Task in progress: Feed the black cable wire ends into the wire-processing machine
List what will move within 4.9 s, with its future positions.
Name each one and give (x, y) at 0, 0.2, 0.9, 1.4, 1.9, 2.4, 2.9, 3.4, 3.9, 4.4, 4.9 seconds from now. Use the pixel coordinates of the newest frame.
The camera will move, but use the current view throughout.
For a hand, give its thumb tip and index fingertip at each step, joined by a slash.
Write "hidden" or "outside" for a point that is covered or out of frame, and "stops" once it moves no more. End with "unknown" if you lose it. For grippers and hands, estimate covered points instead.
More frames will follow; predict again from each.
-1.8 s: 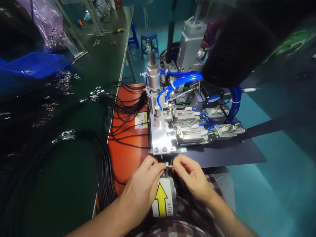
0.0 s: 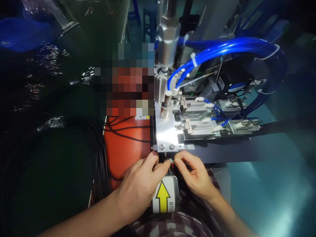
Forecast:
left hand: (159, 171)/(169, 163) (160, 169)/(168, 165) (162, 169)/(168, 163) (161, 170)/(169, 162) (160, 169)/(167, 166) (159, 169)/(167, 167) (155, 168)/(166, 165) (155, 168)/(166, 166) (155, 167)/(165, 168) (153, 166)/(165, 169) (155, 170)/(162, 172)
right hand: (176, 160)/(177, 168) (175, 159)/(177, 167) (176, 163)/(173, 168) (175, 160)/(176, 170) (173, 163)/(175, 171) (178, 168)/(175, 172) (173, 158)/(175, 166) (173, 158)/(174, 166) (176, 157)/(172, 160) (174, 157)/(173, 163) (175, 155)/(175, 164)

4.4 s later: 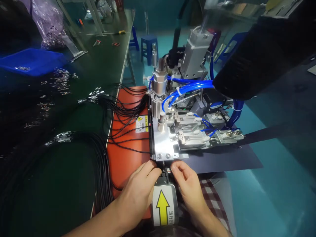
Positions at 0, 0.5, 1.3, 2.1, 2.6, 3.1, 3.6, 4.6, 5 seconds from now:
black cable with stripped wire ends: (118, 189) (118, 188) (117, 186) (120, 194) (121, 194) (148, 176) (145, 176) (127, 157) (127, 157)
left hand: (154, 175)/(164, 177) (155, 179)/(162, 181) (149, 177)/(161, 179) (157, 184)/(167, 174) (157, 180)/(167, 172) (129, 189)/(142, 174) (131, 201)/(150, 174) (135, 169)/(143, 153) outside
right hand: (172, 165)/(172, 172) (173, 164)/(173, 174) (172, 165)/(173, 175) (176, 164)/(175, 177) (172, 166)/(174, 176) (173, 167)/(174, 177) (173, 168)/(174, 178) (192, 187)/(189, 194) (211, 190)/(204, 199)

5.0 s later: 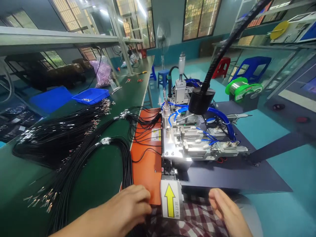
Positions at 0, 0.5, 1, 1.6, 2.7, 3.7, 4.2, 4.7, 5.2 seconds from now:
black cable with stripped wire ends: hidden (153, 200) (161, 194) (139, 184) (143, 180) (143, 179) (143, 180) (144, 178) (142, 176)
left hand: (145, 212)/(149, 215) (145, 196)/(152, 200) (156, 194)/(155, 205) (178, 180)/(182, 178) (184, 190)/(179, 191) (183, 181)/(177, 183) (181, 181)/(178, 184) (182, 177)/(178, 179) (177, 171)/(173, 180)
right hand: (212, 188)/(209, 200) (205, 184)/(204, 197) (193, 183)/(182, 180) (189, 176)/(184, 182) (184, 181)/(184, 186) (190, 180)/(183, 175) (187, 175)/(186, 178) (180, 176)/(183, 185) (177, 179)/(178, 188)

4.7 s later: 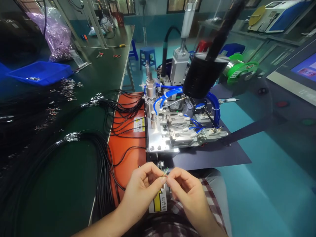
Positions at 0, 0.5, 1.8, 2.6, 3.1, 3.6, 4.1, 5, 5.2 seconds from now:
left hand: (170, 177)/(165, 180) (163, 171)/(160, 183) (168, 173)/(164, 176) (169, 173)/(163, 177) (171, 185)/(166, 188) (168, 178)/(164, 182) (168, 179)/(164, 182) (170, 187)/(168, 189) (171, 193)/(169, 194)
right hand: (167, 175)/(170, 184) (163, 179)/(166, 190) (167, 172)/(173, 183) (167, 172)/(172, 183) (167, 176)/(171, 185) (169, 177)/(169, 180) (170, 180)/(171, 186) (172, 181)/(175, 187) (173, 184)/(177, 192)

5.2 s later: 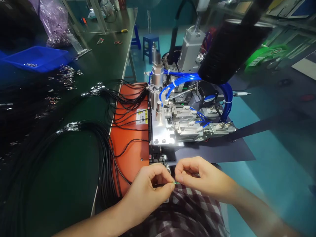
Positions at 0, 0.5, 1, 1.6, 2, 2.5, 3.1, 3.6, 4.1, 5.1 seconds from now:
black cable with stripped wire ends: (126, 180) (127, 179) (126, 177) (125, 178) (125, 178) (121, 176) (119, 173) stops
left hand: (174, 186)/(173, 188) (178, 191)/(174, 191) (176, 182)/(170, 183) (174, 182)/(169, 183) (176, 182)/(170, 182) (169, 173)/(164, 173) (168, 168)/(163, 168) (170, 168)/(170, 166) (170, 169)/(167, 169) (168, 165)/(162, 172)
right hand: (177, 178)/(181, 185) (178, 181)/(180, 191) (177, 178)/(178, 180) (176, 181)/(175, 185) (177, 180)/(176, 181) (172, 173)/(170, 176) (168, 169)/(167, 172) (171, 166)/(171, 170) (173, 170)/(172, 173) (171, 169)/(169, 173)

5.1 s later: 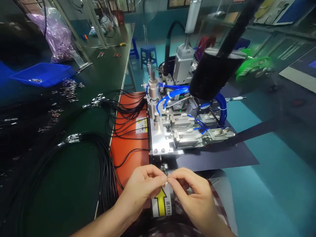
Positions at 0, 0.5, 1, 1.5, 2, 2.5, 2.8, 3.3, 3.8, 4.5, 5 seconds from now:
black cable with stripped wire ends: (121, 186) (120, 185) (120, 184) (121, 185) (121, 189) (123, 188) (126, 187) (122, 175) stops
left hand: (169, 176)/(164, 183) (168, 174)/(165, 181) (168, 175)/(165, 181) (170, 178)/(166, 183) (167, 180)/(165, 183) (171, 181)/(170, 185) (167, 182)/(172, 187) (152, 172)/(167, 165) stops
right hand: (172, 180)/(170, 184) (172, 176)/(171, 180) (172, 179)/(173, 187) (172, 179)/(175, 188) (172, 178)/(171, 184) (172, 179)/(177, 190) (174, 179)/(179, 188) (169, 162)/(172, 170) stops

